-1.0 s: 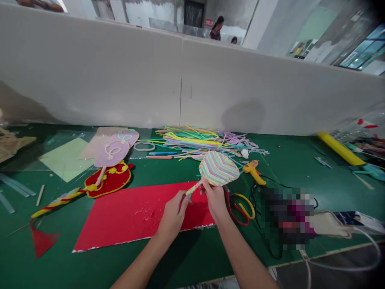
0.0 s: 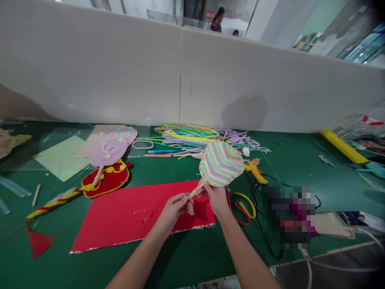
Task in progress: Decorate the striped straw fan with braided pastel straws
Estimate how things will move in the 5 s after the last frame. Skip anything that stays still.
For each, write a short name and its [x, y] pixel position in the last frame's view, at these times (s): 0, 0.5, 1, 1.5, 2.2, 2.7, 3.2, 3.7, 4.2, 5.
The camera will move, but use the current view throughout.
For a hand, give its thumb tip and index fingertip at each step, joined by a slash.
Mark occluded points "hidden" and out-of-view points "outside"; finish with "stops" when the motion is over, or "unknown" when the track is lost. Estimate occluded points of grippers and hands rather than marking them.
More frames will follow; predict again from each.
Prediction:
striped pastel fan: [221, 165] [221, 164] [222, 163] [222, 163] [198, 169] [181, 180] [162, 173] [173, 178] stops
left hand: [190, 196]/[192, 204] [193, 199]/[196, 206] [193, 199]/[195, 207] [194, 199]/[195, 206] [180, 186]/[188, 188] [179, 188]/[179, 186] [161, 184]/[163, 177] [170, 188]/[171, 183] [170, 187]/[172, 182] [174, 188]/[176, 184]
right hand: [204, 182]/[201, 184] [205, 182]/[202, 184] [205, 183]/[203, 185] [205, 183]/[203, 187] [195, 194]/[192, 195] [225, 189]/[229, 184] [236, 190]/[238, 190] [218, 170]/[216, 172] [209, 165]/[202, 166] [208, 147]/[205, 145]

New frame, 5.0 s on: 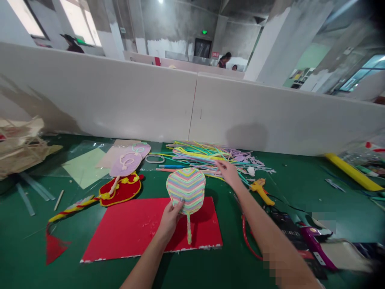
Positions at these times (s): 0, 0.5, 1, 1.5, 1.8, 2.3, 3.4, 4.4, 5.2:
striped pastel fan: [186, 190] [193, 199] [197, 203] [192, 202] [191, 197] [193, 195] [209, 199] [202, 210] [200, 207]
left hand: [185, 201]/[186, 197] [190, 203]/[190, 196] [196, 206]/[193, 198] [191, 203]/[188, 196] [188, 200]/[187, 193] [184, 199]/[182, 191] [148, 197]/[158, 189] [135, 233]/[127, 218] [176, 190]/[175, 187]
right hand: [217, 164]/[213, 162] [208, 197]/[204, 193] [209, 198]/[207, 191] [205, 202]/[204, 196] [202, 204]/[202, 199] [206, 201]/[203, 197] [220, 191]/[215, 189] [215, 194]/[214, 194] [217, 195]/[215, 191]

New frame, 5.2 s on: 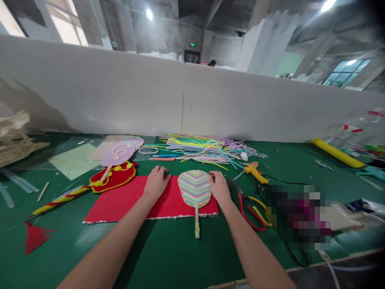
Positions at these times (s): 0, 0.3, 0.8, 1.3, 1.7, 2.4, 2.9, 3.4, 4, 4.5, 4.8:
pale green pipe cleaner: hidden hidden hidden hidden hidden hidden hidden hidden [217, 126] [225, 147] [222, 139]
right hand: [211, 176]/[210, 174] [228, 174]/[233, 173] [231, 181]/[234, 183] [235, 178]/[237, 182] [238, 178]/[240, 181] [228, 161]/[229, 164] [215, 146]/[216, 147] [211, 142]/[210, 141] [220, 128]/[216, 127] [223, 148]/[224, 148] [218, 138]/[216, 137]

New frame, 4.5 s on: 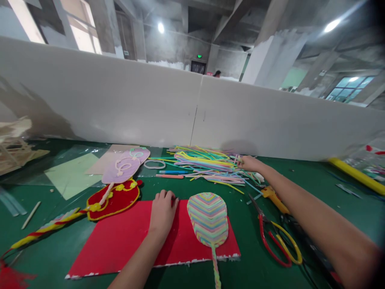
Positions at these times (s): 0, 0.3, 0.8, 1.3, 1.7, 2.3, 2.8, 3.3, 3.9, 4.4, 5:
pale green pipe cleaner: [239, 164] [237, 156] [236, 150] [235, 195] [242, 207] [233, 210] [262, 179] [220, 158] stops
left hand: [176, 199]/[175, 201] [176, 199]/[175, 201] [177, 199]/[175, 201] [179, 196]/[181, 194] [208, 218]/[210, 205] [199, 211]/[198, 210] [194, 210]/[198, 209] [198, 212]/[202, 211] [191, 174]/[192, 175] [193, 177]/[192, 178] [187, 177]/[188, 177]
right hand: [239, 166]/[239, 166] [234, 156]/[231, 154] [236, 150]/[230, 145] [245, 193]/[233, 187] [242, 201]/[231, 199] [228, 208]/[222, 207] [248, 182]/[239, 183] [219, 164]/[217, 163] [219, 179]/[217, 177] [223, 172]/[220, 172] [218, 174]/[215, 173]

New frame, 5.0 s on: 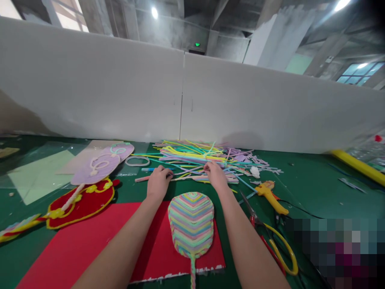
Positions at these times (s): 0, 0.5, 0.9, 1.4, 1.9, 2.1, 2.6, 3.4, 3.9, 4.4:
pink and lilac pipe cleaners: [206, 167] [224, 142] [199, 173] [210, 166] [200, 168] [198, 170] [204, 170] [243, 139] [217, 161] [213, 165]
left hand: [171, 175]/[173, 175] [171, 172]/[173, 172] [173, 167]/[172, 167] [175, 168]/[175, 167] [170, 169]/[172, 167] [175, 171]/[177, 170] [182, 179]/[183, 175] [180, 172]/[183, 172] [188, 180]/[191, 180] [183, 176]/[186, 176]
right hand: [207, 171]/[204, 170] [225, 141]/[225, 142] [199, 162]/[197, 166] [214, 154]/[210, 159] [201, 170]/[200, 170] [198, 174]/[197, 172] [205, 174]/[203, 174] [242, 140]/[237, 133] [214, 165]/[214, 166] [211, 169]/[210, 166]

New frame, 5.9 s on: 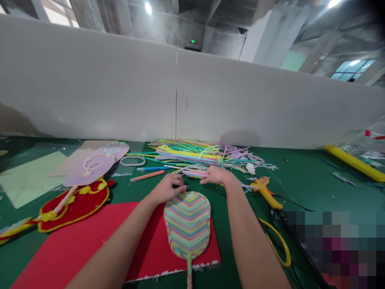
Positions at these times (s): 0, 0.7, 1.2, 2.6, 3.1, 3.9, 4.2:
pink and lilac pipe cleaners: [201, 173] [212, 162] [209, 163] [204, 170] [209, 165] [204, 162] [196, 163]
left hand: [189, 187]/[186, 194] [190, 190]/[190, 192] [175, 176]/[179, 174] [173, 175]/[179, 171] [169, 178]/[177, 175] [173, 176]/[175, 176] [177, 173]/[178, 173]
right hand: [202, 183]/[205, 183] [210, 170]/[210, 170] [209, 174]/[208, 170] [205, 180]/[206, 178] [210, 174]/[210, 172] [202, 173]/[201, 171] [195, 174]/[194, 171]

